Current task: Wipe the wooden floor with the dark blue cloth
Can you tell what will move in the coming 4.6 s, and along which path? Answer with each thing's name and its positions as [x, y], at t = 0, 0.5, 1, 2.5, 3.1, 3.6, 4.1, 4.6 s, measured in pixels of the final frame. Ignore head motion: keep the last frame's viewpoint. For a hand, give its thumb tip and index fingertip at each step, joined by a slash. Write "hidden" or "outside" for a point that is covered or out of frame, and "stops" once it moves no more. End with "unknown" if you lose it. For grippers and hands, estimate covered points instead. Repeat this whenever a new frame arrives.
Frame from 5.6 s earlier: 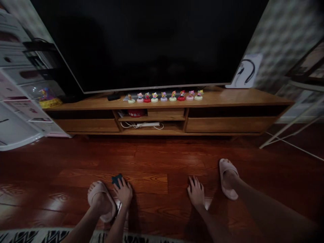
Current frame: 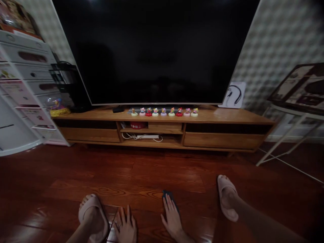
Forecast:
dark blue cloth: [169, 199] [188, 189] [180, 182] [154, 194] [198, 183] [149, 200] [151, 202] [153, 204]
right hand: [163, 213]/[159, 200] [169, 198]/[168, 186] [163, 197]/[163, 184] [134, 227]/[132, 209] [122, 226]/[120, 213] [151, 211]/[148, 200] unknown

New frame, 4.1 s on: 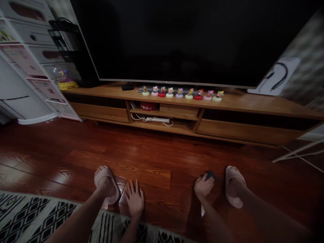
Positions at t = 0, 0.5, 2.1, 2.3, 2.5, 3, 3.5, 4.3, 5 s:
dark blue cloth: [157, 179] [159, 181] [175, 177] [159, 185] [173, 171] [176, 173] [179, 168] [171, 171] [164, 180]

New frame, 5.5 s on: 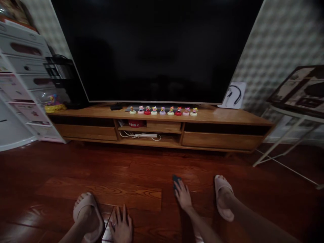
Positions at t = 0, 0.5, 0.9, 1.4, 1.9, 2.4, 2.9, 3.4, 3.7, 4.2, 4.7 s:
dark blue cloth: [177, 183] [165, 197] [169, 182] [181, 175] [135, 186] [196, 184] [147, 200] [190, 180] [161, 166] [123, 176] [193, 176]
left hand: [98, 210]/[96, 203] [101, 208]/[99, 201] [98, 207]/[95, 201] [104, 207]/[101, 202] [104, 207]/[100, 203] [105, 205]/[103, 199] [106, 203]/[101, 197] [108, 205]/[103, 201] [109, 205]/[104, 200] [106, 207]/[102, 199] [103, 209]/[100, 202]
right hand: [174, 194]/[170, 184] [157, 209]/[156, 197] [164, 192]/[165, 181] [167, 179]/[169, 171] [137, 193]/[136, 186] [190, 188]/[194, 181] [149, 210]/[145, 199] [158, 194]/[162, 188] [115, 229]/[115, 213] [108, 213]/[105, 202] [170, 189]/[172, 186]

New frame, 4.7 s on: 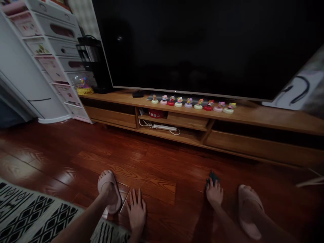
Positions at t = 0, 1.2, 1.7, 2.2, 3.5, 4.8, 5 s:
dark blue cloth: [213, 180] [162, 213] [157, 192] [160, 182] [195, 182] [168, 197] [160, 199]
right hand: [184, 186]/[187, 183] [133, 210]/[127, 199] [153, 207]/[152, 191] [130, 203]/[129, 191] [193, 188]/[193, 179] [164, 209]/[164, 197] [162, 210]/[158, 197]

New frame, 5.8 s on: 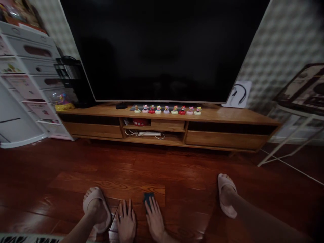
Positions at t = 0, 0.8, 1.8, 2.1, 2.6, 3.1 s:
dark blue cloth: [149, 200] [177, 190] [150, 215] [147, 208] [133, 203] [141, 198]
left hand: [106, 204]/[103, 199] [105, 198]/[103, 192] [109, 202]/[109, 194] [108, 198]/[105, 191] [124, 203]/[121, 194] [146, 208]/[146, 194]
right hand: [148, 216]/[143, 204] [163, 207]/[158, 196] [171, 203]/[167, 191] stops

